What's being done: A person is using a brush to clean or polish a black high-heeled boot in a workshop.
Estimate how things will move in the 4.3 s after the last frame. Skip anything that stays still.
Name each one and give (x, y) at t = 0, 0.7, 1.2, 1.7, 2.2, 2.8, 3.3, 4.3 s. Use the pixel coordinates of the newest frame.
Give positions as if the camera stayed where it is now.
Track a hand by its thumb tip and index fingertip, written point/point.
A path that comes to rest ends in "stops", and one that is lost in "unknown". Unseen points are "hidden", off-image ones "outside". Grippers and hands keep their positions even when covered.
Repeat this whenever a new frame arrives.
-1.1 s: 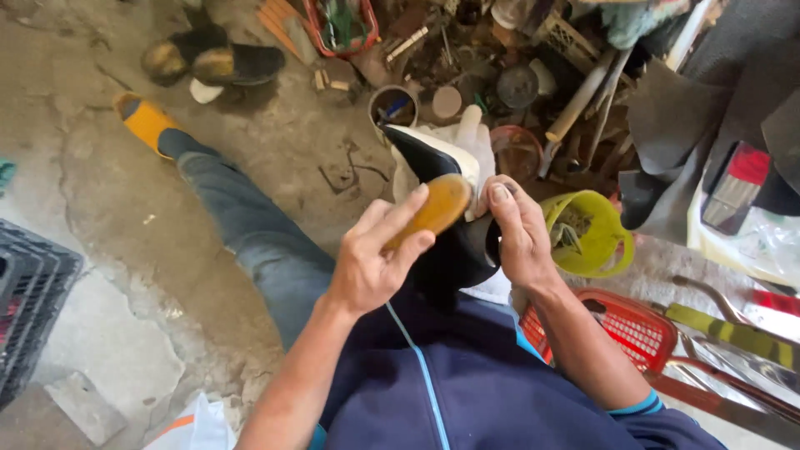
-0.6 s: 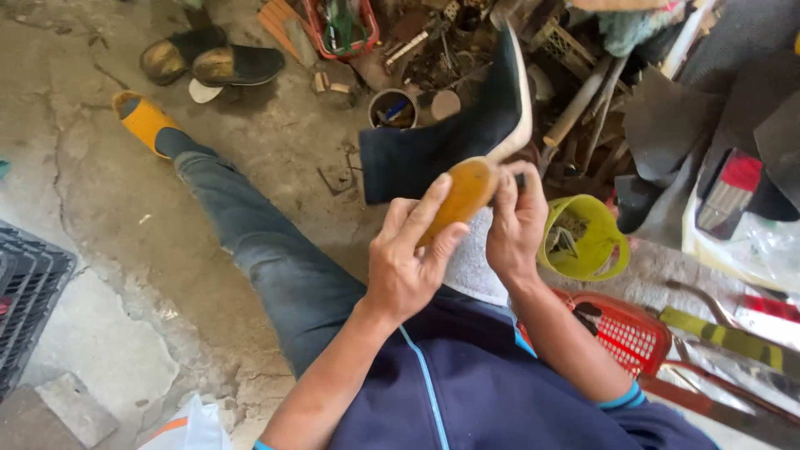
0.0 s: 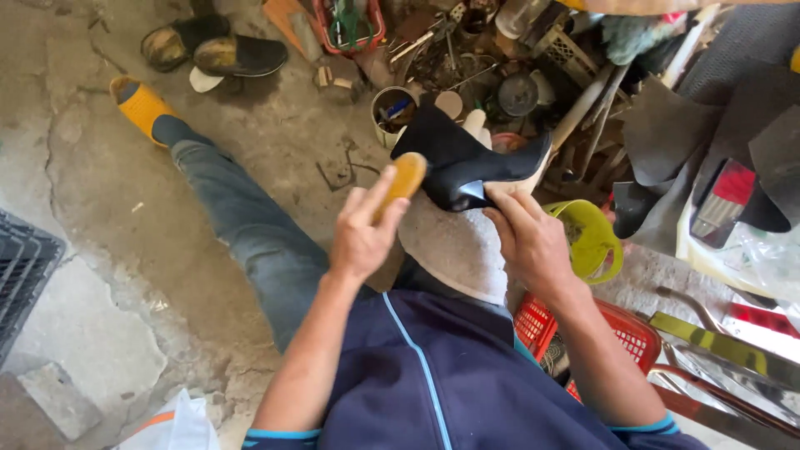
wooden shoe brush: (400, 185) (406, 162) (288, 143) (431, 195) (414, 138) (417, 221) (436, 280) (384, 262)
black high-heeled boot: (469, 160) (476, 189) (459, 193) (449, 227) (441, 216) (431, 202) (436, 202) (495, 156)
left hand: (409, 210)/(398, 176) (413, 192)/(406, 154) (296, 162)/(269, 127) (424, 216)/(419, 184) (421, 159)/(416, 120) (442, 248)/(449, 209) (453, 301)/(462, 267) (399, 279)/(399, 250)
right hand: (486, 211)/(485, 189) (496, 243)/(485, 226) (513, 218)/(513, 198) (497, 206)/(482, 209) (486, 209)/(481, 202) (484, 205)/(479, 200) (495, 201)/(482, 204) (545, 174)/(529, 183)

